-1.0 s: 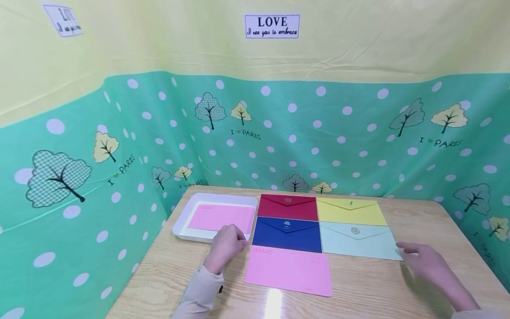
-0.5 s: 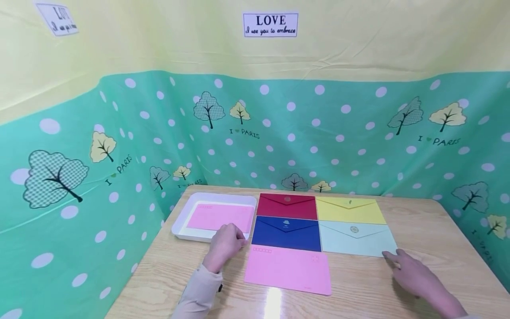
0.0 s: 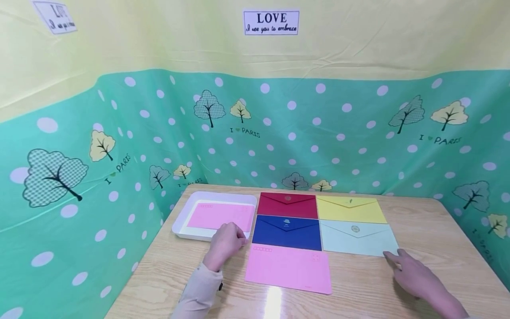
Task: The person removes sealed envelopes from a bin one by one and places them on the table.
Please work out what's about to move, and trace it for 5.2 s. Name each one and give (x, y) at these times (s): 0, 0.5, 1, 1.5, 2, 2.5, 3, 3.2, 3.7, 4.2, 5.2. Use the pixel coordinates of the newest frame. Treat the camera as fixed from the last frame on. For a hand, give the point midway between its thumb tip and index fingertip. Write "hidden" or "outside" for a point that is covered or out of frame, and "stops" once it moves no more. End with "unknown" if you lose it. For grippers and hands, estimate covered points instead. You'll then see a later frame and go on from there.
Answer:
left hand: (243, 244) (243, 244) (243, 244) (243, 244) (243, 244) (244, 239) (226, 226) (225, 229) (220, 232) (216, 222) (197, 204)
right hand: (393, 266) (392, 266) (391, 260) (391, 264) (391, 264) (386, 252) (359, 240) (353, 239) (341, 237) (316, 228) (242, 213)

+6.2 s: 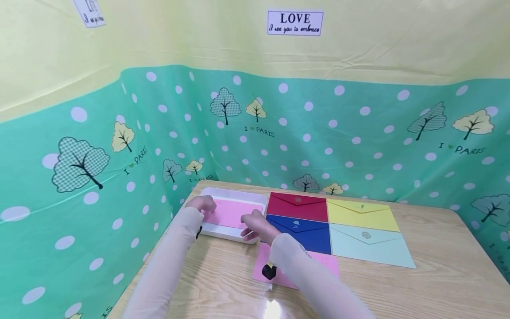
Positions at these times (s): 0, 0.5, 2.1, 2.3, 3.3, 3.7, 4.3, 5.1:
pink envelope: (232, 214) (231, 214) (233, 211) (236, 210) (256, 212) (265, 214) (276, 220) (291, 233)
left hand: (208, 211) (208, 210) (209, 206) (209, 207) (224, 204) (231, 204) (239, 209) (246, 224)
right hand: (241, 222) (247, 214) (255, 216) (257, 216) (280, 220) (292, 222) (306, 230) (324, 245)

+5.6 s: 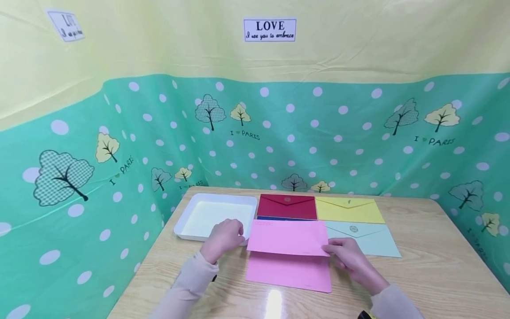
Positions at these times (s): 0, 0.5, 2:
pink envelope: (288, 237) (301, 246) (336, 266)
right hand: (323, 248) (336, 257) (378, 281)

